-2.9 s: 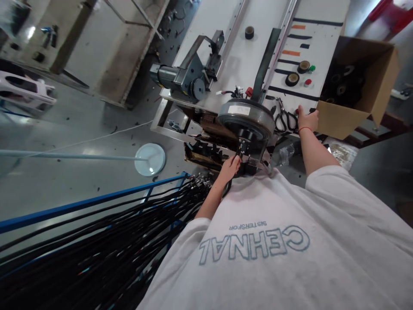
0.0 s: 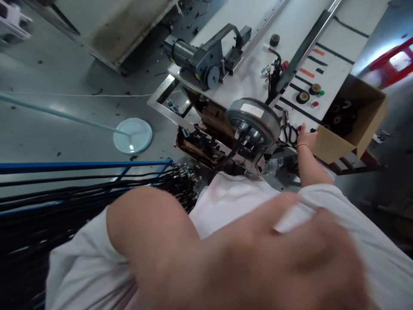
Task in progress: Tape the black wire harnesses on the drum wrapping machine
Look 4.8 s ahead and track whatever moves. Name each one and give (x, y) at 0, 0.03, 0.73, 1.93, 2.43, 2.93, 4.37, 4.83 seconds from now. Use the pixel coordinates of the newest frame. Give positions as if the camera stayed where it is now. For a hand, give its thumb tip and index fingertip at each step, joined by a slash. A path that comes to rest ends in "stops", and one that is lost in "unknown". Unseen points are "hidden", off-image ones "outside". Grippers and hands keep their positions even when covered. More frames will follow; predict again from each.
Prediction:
black wire harness with connectors: (232, 153) (232, 153) (227, 162) (205, 151) (227, 164) (228, 159) (239, 147) (237, 143)
right hand: (303, 125)/(312, 133) (303, 125)/(311, 133) (303, 126)/(311, 133) (306, 126)/(314, 132) (304, 125)/(312, 132) (301, 127)/(311, 133) (282, 99)/(280, 104) (245, 97)/(247, 113)

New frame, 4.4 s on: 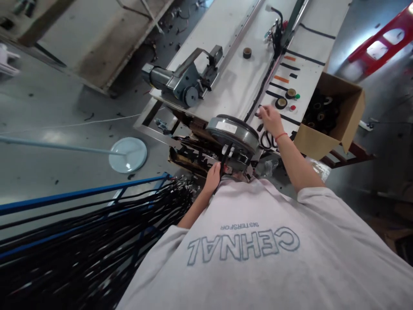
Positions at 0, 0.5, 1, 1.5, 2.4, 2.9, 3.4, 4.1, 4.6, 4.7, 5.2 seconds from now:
black wire harness with connectors: (225, 157) (224, 153) (248, 99) (248, 99) (256, 99) (225, 155) (222, 165) (213, 154) (212, 155) (213, 154) (219, 165)
black-handled scissors: (267, 138) (269, 137) (271, 136) (229, 161) (267, 139) stops
left hand: (220, 162)/(225, 167) (226, 144)/(227, 155) (218, 144)/(214, 144) (211, 143)/(200, 134) (235, 150)/(235, 157) (225, 160)/(224, 167) (222, 185)/(215, 192) (212, 163)/(213, 169) (211, 163)/(213, 167) (212, 163)/(214, 167) (221, 166)/(222, 168)
right hand: (260, 107)/(260, 110) (222, 110)/(228, 124) (270, 148)/(272, 142) (223, 150)/(230, 169) (286, 103)/(294, 97) (287, 105)/(295, 99) (287, 106)/(295, 99) (228, 166)/(223, 161) (223, 154)/(223, 154) (225, 153)/(223, 155) (224, 154)/(213, 147)

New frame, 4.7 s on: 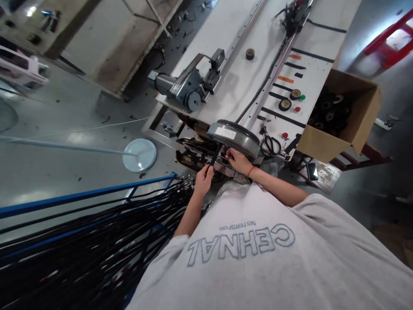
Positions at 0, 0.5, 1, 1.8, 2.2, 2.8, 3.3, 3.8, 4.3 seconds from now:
black wire harness with connectors: (214, 158) (221, 168) (221, 170) (223, 166) (227, 160) (225, 165) (219, 173) (223, 170) (227, 160)
left hand: (214, 167)/(216, 170) (223, 169)/(224, 171) (224, 171)/(225, 169) (224, 180)/(223, 184) (229, 170)/(228, 171) (226, 182)/(226, 182) (216, 189)/(214, 196) (223, 174)/(223, 180) (229, 165)/(230, 171)
right hand: (227, 157)/(225, 158) (226, 157)/(214, 151) (218, 161)/(219, 162) (290, 129)/(301, 134) stops

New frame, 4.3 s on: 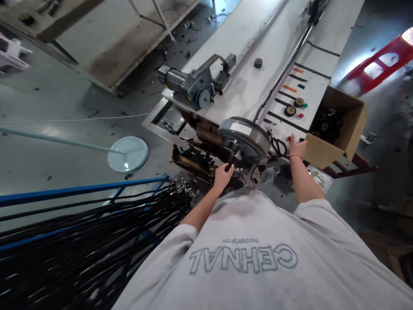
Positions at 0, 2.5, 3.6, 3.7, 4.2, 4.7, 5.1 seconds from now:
black wire harness with connectors: (231, 160) (231, 164) (227, 170) (225, 170) (230, 160) (231, 158) (228, 167)
left hand: (233, 165)/(233, 172) (222, 177)/(226, 170) (219, 184)/(219, 191) (220, 181)/(221, 187) (230, 166)/(231, 172) (229, 161)/(231, 171) (228, 178)/(229, 182)

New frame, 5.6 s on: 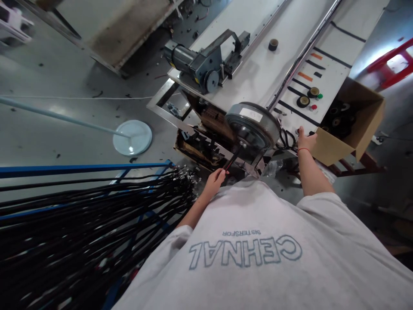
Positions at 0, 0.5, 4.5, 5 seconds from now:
black wire harness with connectors: (232, 160) (235, 150) (234, 158) (220, 158)
left hand: (226, 169)/(228, 173) (235, 153)/(236, 158) (228, 176)/(235, 174) (220, 147)/(226, 147)
right hand: (300, 128)/(310, 133) (300, 128)/(309, 134) (237, 138)/(239, 144) (198, 207)/(204, 204)

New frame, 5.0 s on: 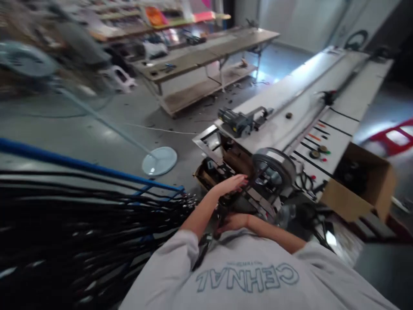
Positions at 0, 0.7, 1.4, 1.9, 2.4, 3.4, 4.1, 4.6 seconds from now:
black wire harness with connectors: (242, 189) (250, 196) (261, 187) (257, 176) (240, 181) hidden hidden hidden
left hand: (243, 180)/(248, 181) (231, 211)/(226, 223) (262, 187)/(259, 193) (256, 179)/(256, 188) (244, 215)/(245, 228) unknown
right hand: (215, 235)/(219, 235) (271, 170)/(272, 172) (241, 249)/(243, 251) unknown

